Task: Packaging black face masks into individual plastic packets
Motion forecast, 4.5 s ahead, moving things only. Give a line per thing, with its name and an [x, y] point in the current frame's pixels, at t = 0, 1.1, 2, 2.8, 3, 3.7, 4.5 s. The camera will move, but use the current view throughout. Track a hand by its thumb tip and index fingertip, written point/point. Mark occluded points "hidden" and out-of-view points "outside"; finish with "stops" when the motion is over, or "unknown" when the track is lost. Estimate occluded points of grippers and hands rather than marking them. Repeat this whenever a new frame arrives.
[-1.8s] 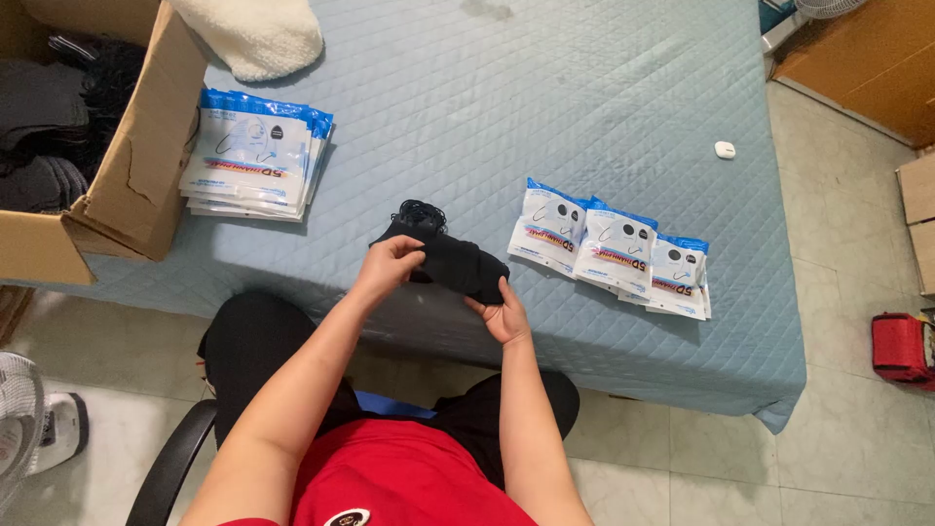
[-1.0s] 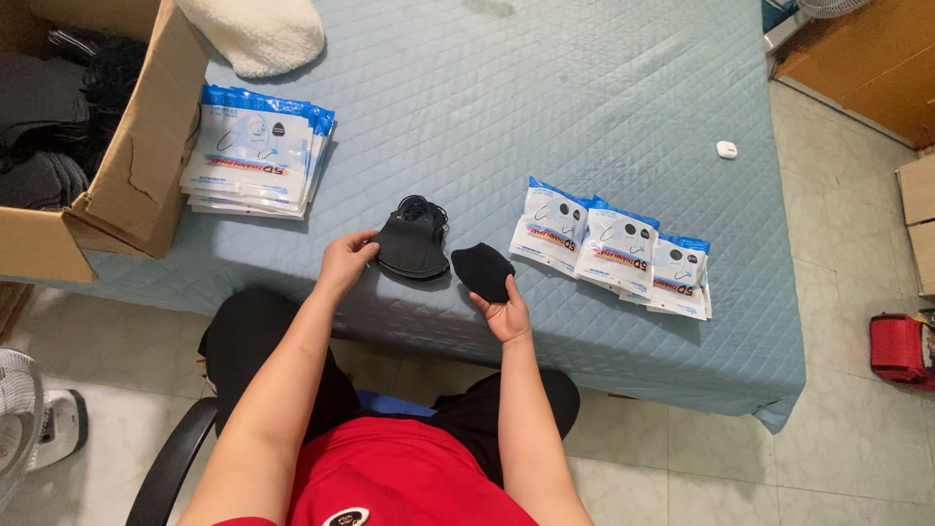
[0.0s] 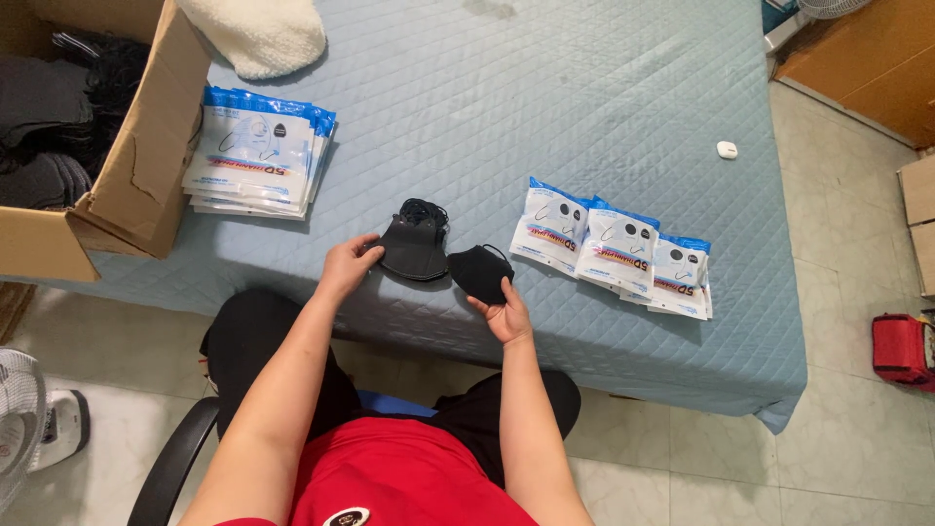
left hand: [383, 251]/[379, 239] [447, 270]/[445, 246] [443, 266]/[448, 248] [434, 257]/[431, 252] [420, 241]/[420, 234] [385, 244]/[383, 236] [373, 242]/[376, 233]

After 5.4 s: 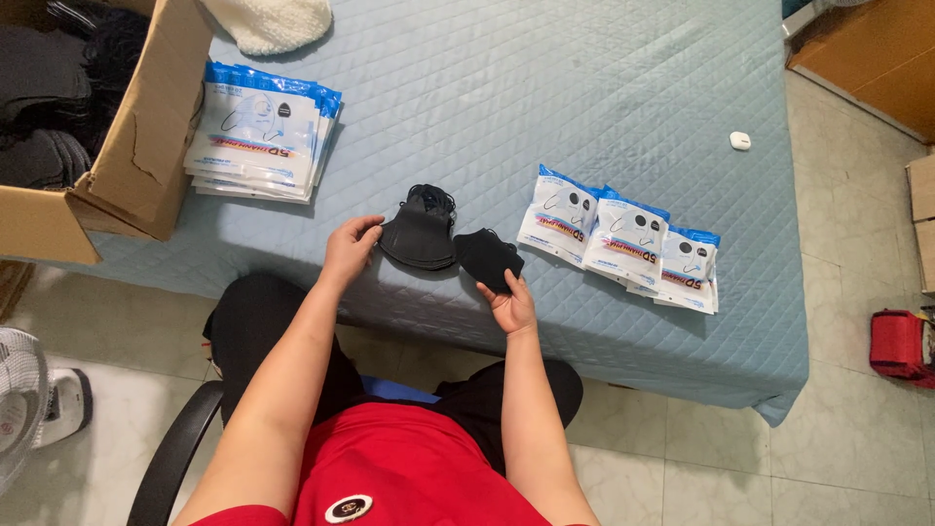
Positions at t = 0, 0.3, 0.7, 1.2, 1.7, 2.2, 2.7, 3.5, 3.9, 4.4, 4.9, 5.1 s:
left hand: [379, 228]/[382, 218] [378, 229]/[381, 219] [377, 229]/[381, 218] [377, 228]/[382, 218] [377, 228]/[381, 219] [376, 227]/[381, 219] [372, 225]/[376, 215] [454, 249]/[453, 234] [439, 243]/[442, 235] [389, 223]/[390, 212] [381, 231]/[385, 220] [381, 232]/[385, 221]

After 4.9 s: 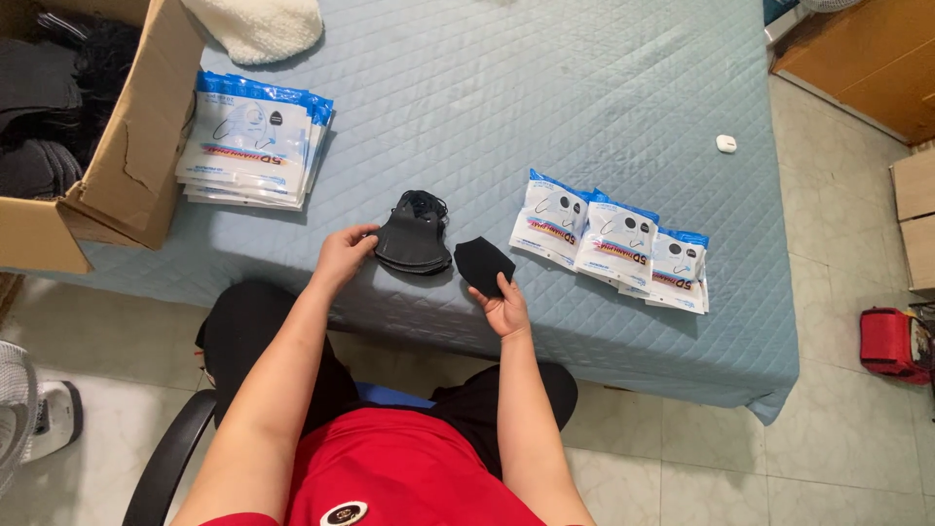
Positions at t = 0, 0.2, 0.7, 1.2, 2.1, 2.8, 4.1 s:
left hand: [374, 238]/[377, 227] [373, 239]/[377, 228] [375, 240]/[377, 226] [373, 238]/[376, 226] [447, 253]/[443, 227] [427, 253]/[429, 246] [371, 236]/[371, 230]

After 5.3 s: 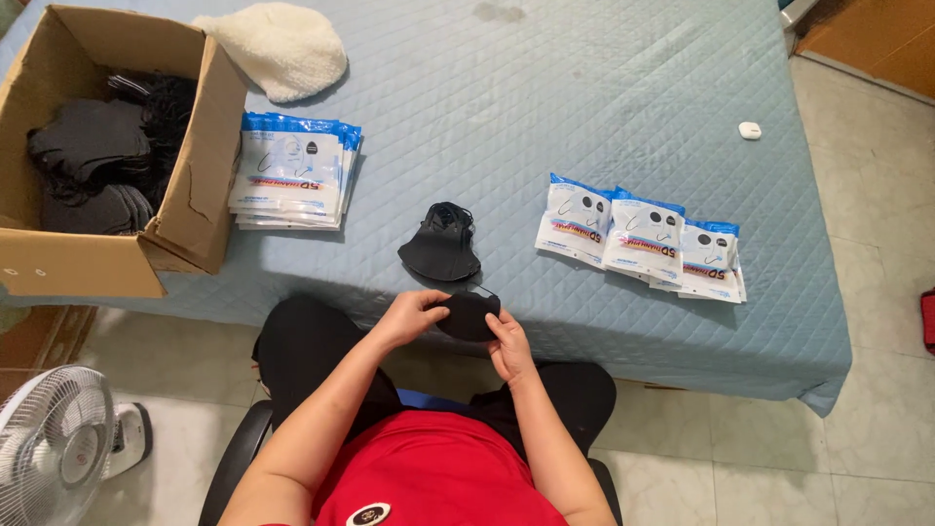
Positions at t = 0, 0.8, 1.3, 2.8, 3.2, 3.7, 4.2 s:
stack of black face masks: [440, 248] [443, 250] [441, 256] [387, 292] [391, 290] [341, 260] [338, 267]
left hand: [450, 311]/[452, 298] [416, 260]/[413, 239] [430, 275]/[413, 255] [403, 278]/[395, 239] [412, 333]/[411, 275] [380, 270]/[368, 252] [375, 261]/[370, 261]
right hand: [486, 313]/[485, 301] [474, 284]/[487, 267] [450, 280]/[472, 263] [414, 303]/[410, 282] [427, 293]/[417, 270] [416, 233]/[422, 223] [316, 217]/[311, 186]

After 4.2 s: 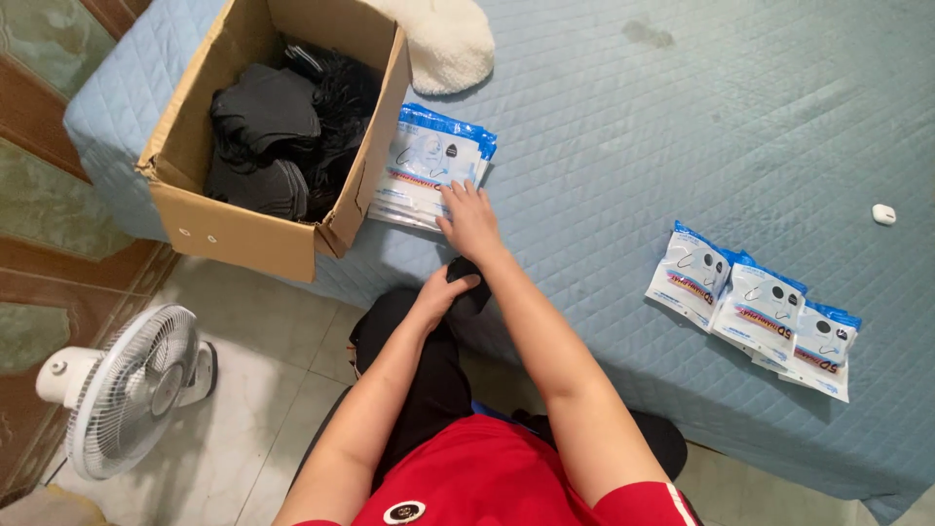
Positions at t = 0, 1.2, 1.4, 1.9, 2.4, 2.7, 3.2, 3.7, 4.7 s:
stack of black face masks: [467, 283] [492, 288] [528, 313] [545, 329] [528, 327] [536, 326] [530, 326] [534, 336] hidden
blue and white plastic packet: [432, 165] [564, 265] [558, 268] [587, 295] [593, 296] [586, 289] [592, 291] [576, 301] [559, 307]
left hand: [483, 274]/[473, 270] [495, 297]/[490, 274] [528, 320]/[529, 296] [549, 335]/[550, 311] [542, 315]/[530, 284] [547, 323]/[534, 281] [542, 329]/[526, 286] [548, 322]/[552, 298] [563, 331]/[564, 319]
right hand: [436, 217]/[439, 186] [570, 299]/[568, 295] [558, 308]/[557, 298] [576, 318]/[576, 318] [563, 325]/[566, 331] [563, 326]/[570, 325] [554, 334]/[560, 337] [553, 339]/[554, 341] [536, 351]/[539, 353]

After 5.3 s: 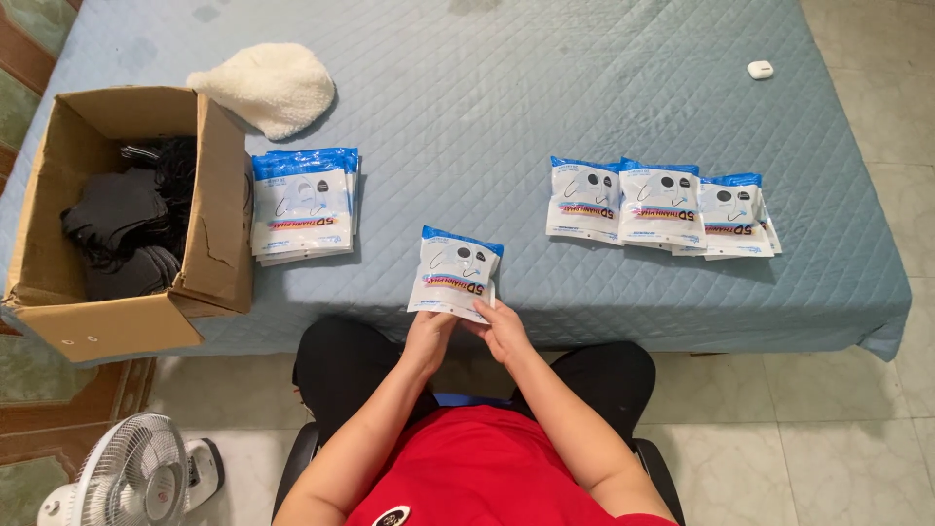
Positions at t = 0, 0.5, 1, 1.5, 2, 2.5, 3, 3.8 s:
blue and white plastic packet: [456, 275] [457, 285] [478, 294] [466, 322] [552, 272] [710, 207] stops
left hand: [463, 305]/[460, 289] [447, 297]/[441, 299] [412, 280]/[399, 281] [422, 281]/[425, 293] [448, 284]/[434, 259] stops
right hand: [472, 296]/[474, 291] [487, 292]/[489, 287] [501, 291]/[504, 291] [487, 309]/[489, 314] [578, 272]/[576, 274] [733, 218]/[726, 221] [740, 215]/[723, 218] [454, 255]/[451, 255]

